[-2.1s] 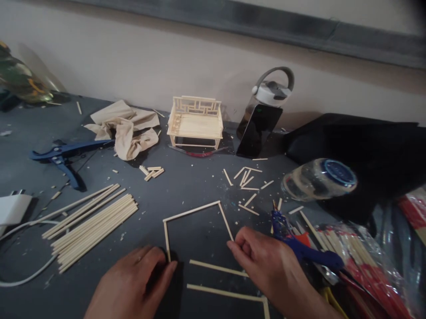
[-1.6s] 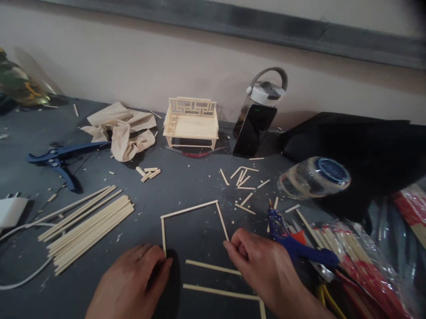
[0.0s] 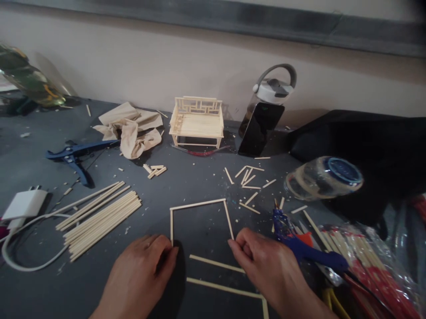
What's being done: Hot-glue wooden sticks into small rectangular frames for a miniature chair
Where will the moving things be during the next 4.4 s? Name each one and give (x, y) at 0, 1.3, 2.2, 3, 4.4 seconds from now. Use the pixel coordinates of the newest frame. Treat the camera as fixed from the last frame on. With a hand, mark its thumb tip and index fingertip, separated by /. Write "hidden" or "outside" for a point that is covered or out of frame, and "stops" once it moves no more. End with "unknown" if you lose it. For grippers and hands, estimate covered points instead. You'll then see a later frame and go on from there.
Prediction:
three-sided wooden stick frame: (198, 204) (198, 215) (198, 209) (198, 204) (198, 204)
straight wooden stick: (218, 264) (220, 289) (219, 304) (224, 303) (202, 276)
blue hot glue gun: (302, 248) (302, 248) (302, 248) (302, 248) (292, 246)
left hand: (173, 247)/(167, 260) (191, 318)/(207, 306) (169, 267)/(166, 271) (198, 316)/(201, 312) (179, 302)/(195, 293)
right hand: (234, 237)/(243, 253) (256, 292)/(254, 302) (235, 242)/(241, 253) (261, 308)/(254, 311) (313, 282)/(302, 283)

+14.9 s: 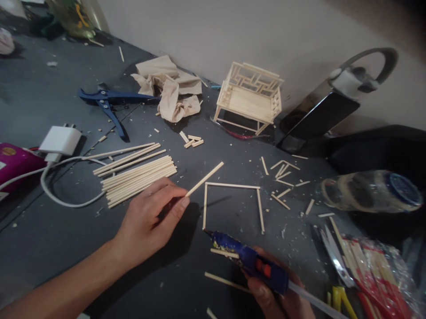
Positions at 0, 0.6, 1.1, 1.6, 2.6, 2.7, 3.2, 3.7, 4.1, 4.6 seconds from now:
straight wooden stick: (199, 184) (198, 183) (197, 183) (198, 183) (196, 184) (204, 193) (253, 229) (252, 246) (243, 242) (234, 232)
blue hot glue gun: hidden hidden (253, 260) (250, 257) (335, 284) (345, 287) (308, 267) hidden hidden hidden
left hand: (185, 200)/(189, 197) (185, 199)/(189, 197) (185, 197)/(188, 196) (186, 198)/(190, 197) (185, 199)/(188, 198) (191, 208)/(195, 205) (237, 234)/(240, 230) (238, 244)/(246, 243) (222, 243)/(233, 239) (201, 233)/(206, 225)

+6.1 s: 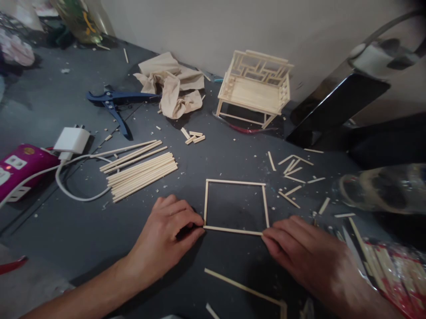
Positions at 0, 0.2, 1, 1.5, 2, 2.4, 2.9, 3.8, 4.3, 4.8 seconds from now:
left hand: (202, 224)/(204, 228) (202, 224)/(204, 229) (202, 226)/(207, 224) (205, 226)/(213, 227) stops
right hand: (269, 236)/(264, 240) (269, 237)/(264, 240) (268, 234)/(264, 239) (267, 233)/(265, 240) (275, 235)/(270, 235) (285, 237)/(280, 239) (286, 236)/(276, 236) (278, 233)/(274, 224) (276, 232)/(266, 221) (275, 230)/(267, 223)

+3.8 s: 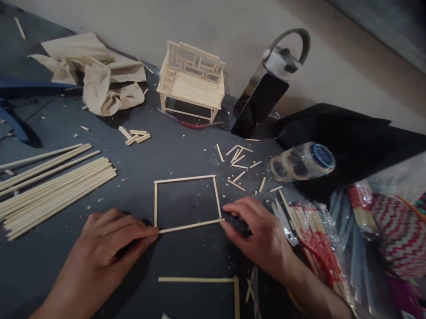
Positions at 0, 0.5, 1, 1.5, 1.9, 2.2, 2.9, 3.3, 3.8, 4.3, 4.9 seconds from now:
right hand: (226, 220)/(222, 213) (224, 220)/(216, 212) (223, 218)/(217, 213) (223, 218)/(217, 214) (223, 217)/(218, 214) (224, 218)/(218, 214) (229, 219)/(221, 212) (229, 219)/(224, 216) (230, 217)/(228, 223) (229, 219)/(231, 228) (229, 221)/(224, 226)

